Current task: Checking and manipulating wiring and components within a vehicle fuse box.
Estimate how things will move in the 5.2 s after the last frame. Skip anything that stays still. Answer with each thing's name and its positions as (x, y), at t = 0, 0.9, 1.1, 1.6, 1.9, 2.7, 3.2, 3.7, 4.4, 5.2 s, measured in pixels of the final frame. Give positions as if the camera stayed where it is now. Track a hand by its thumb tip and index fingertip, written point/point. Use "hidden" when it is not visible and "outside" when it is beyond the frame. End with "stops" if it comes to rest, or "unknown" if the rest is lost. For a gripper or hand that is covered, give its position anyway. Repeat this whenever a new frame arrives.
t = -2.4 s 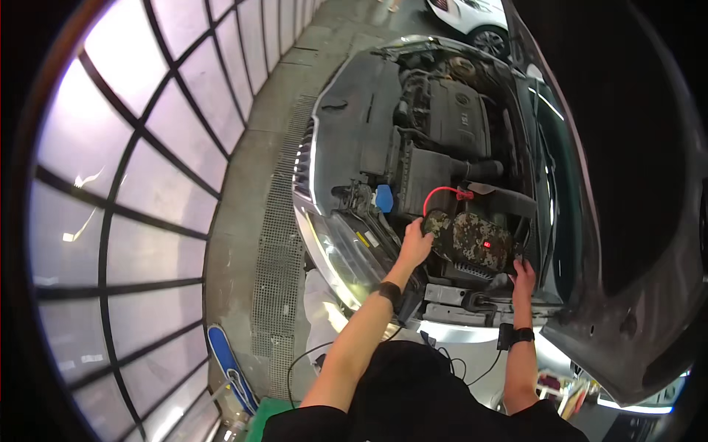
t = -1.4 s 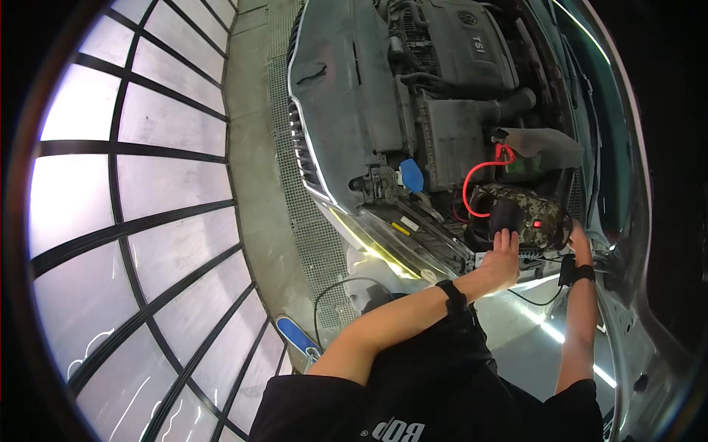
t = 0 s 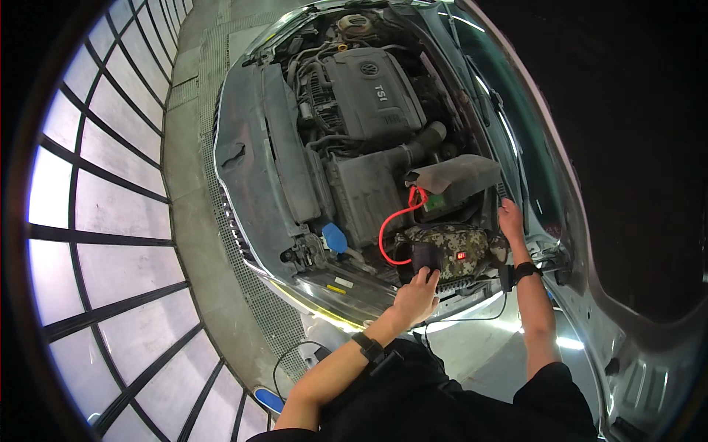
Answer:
camouflage jump starter pack: (451, 251) (450, 244) (447, 244) (413, 243) (449, 242) (432, 253) (428, 247) (425, 247) (439, 252) (439, 252)
black jumper clamp with cable: (502, 193) hidden hidden hidden (501, 245) (495, 262) (482, 266) (485, 260) hidden hidden
gray fabric battery cover: (456, 175) (456, 170) (455, 176) (410, 171) (452, 186) stops
left hand: (436, 298)/(435, 270) (450, 269)/(455, 250) (448, 268)/(455, 249) (424, 264)/(428, 246) (450, 266)/(457, 247) (480, 250)/(485, 249) (476, 249)/(485, 248) (478, 243)/(485, 241) (399, 218)/(390, 211) (421, 243)/(416, 228)
right hand: (496, 209)/(501, 199) (444, 182)/(449, 177) (437, 179)/(439, 173) (444, 200)/(458, 203) (504, 242)/(503, 248) (503, 265)/(496, 260) (479, 256)/(483, 256) (485, 250)/(485, 247) (463, 216)/(458, 217) (415, 187)/(415, 197)

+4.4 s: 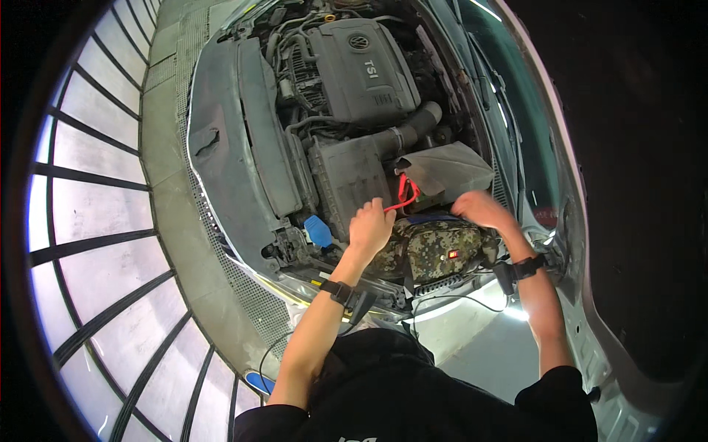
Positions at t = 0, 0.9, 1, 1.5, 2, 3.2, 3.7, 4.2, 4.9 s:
camouflage jump starter pack: (437, 248) (437, 248) (437, 248) (449, 243) (442, 247) (439, 250) (439, 247) (440, 313) (483, 382)
red jumper clamp with cable: (407, 190) (419, 191) (419, 195) (435, 252) (398, 266) (385, 262) (380, 252) (380, 279) (482, 351)
left hand: (391, 210)/(381, 202) (413, 240)/(409, 223) (420, 246)/(417, 229) (404, 280)/(407, 268) (381, 271)/(384, 264) (383, 251)/(382, 250) (370, 253)/(377, 256) (401, 306)/(401, 282) (421, 336)/(414, 330)
right hand: (459, 211)/(454, 210) (409, 173)/(408, 184) (412, 179)/(414, 193) (437, 250)/(420, 260) (397, 246)/(407, 260) (439, 273)/(444, 258) (451, 284)/(452, 279) (471, 350)/(478, 345) (485, 384)/(473, 387)

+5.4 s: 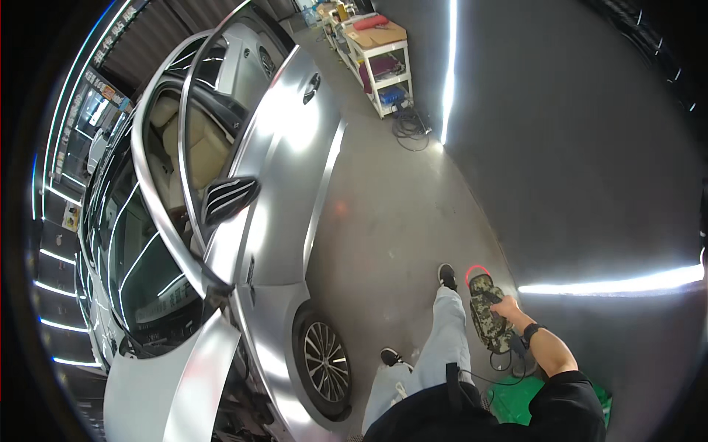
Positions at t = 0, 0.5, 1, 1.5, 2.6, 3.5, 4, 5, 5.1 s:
camouflage jump starter pack: (488, 313) (480, 236) (476, 208) stops
red jumper clamp with cable: (477, 271) (467, 207) (462, 176) hidden hidden hidden hidden hidden hidden
gray fabric battery cover: hidden hidden hidden hidden (212, 400) (223, 393) (220, 392) (217, 415) (218, 414)
left hand: (365, 421)/(362, 418) (389, 397)/(385, 399) (405, 388)/(403, 390) (468, 435)/(468, 430) outside outside outside unknown
right hand: (491, 308)/(498, 305) (486, 252)/(491, 248) (509, 246)/(510, 247) (421, 294)/(423, 292) (210, 410)/(207, 395) (221, 399)/(233, 393) (228, 401)/(236, 394) (236, 427)/(220, 421) (237, 425)/(221, 420)

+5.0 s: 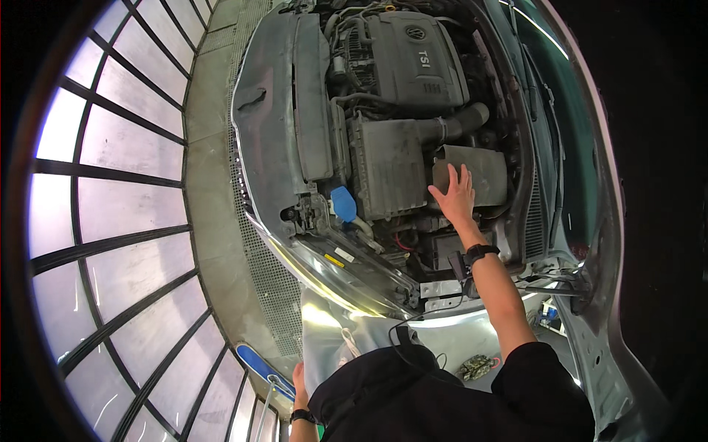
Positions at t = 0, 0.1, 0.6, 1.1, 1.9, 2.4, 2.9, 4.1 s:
right hand: (438, 188)/(453, 164) (437, 189)/(451, 164) (454, 187)/(467, 163) (445, 193)/(458, 170) (462, 178)/(468, 165) (384, 304)/(390, 281) (382, 305)/(386, 294) (449, 313)/(464, 304)

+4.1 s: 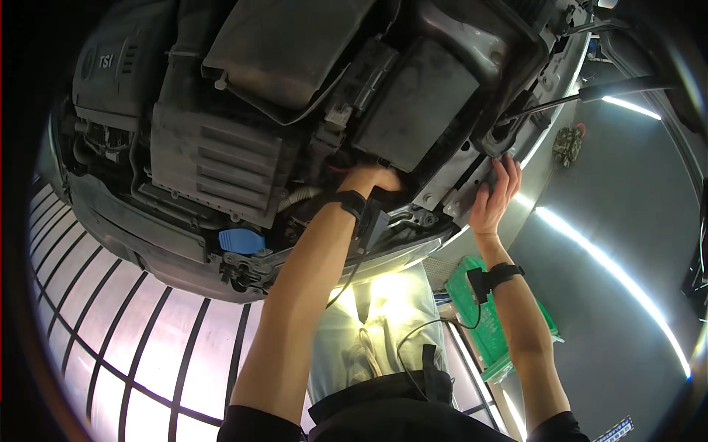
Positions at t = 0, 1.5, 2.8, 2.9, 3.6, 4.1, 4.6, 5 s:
round black dust cap: hidden hidden hidden hidden (407, 136) (415, 62) stops
left hand: (394, 183)/(391, 169) (367, 177)/(357, 165) (395, 173)/(376, 163) (406, 175)/(380, 161) (385, 156)/(368, 148) (381, 159)/(384, 147) (399, 193)/(391, 188) (396, 190)/(390, 185)
right hand: (486, 186)/(496, 159) (461, 182)/(471, 153) (484, 185)/(494, 158) (485, 186)/(494, 157) (487, 186)/(496, 157) (488, 186)/(497, 158) (483, 188)/(495, 158) (482, 186)/(494, 156)

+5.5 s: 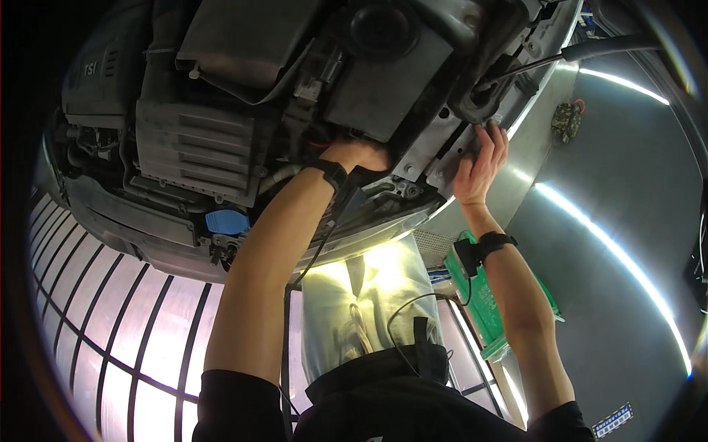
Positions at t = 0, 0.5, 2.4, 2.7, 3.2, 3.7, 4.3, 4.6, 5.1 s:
left hand: (384, 152)/(379, 149) (386, 161)/(382, 159) (382, 154)/(376, 153) (382, 156)/(376, 148) (377, 154)/(370, 135) (381, 155)/(373, 142) (377, 154)/(361, 151) (376, 160)/(363, 157) (383, 160)/(372, 146)

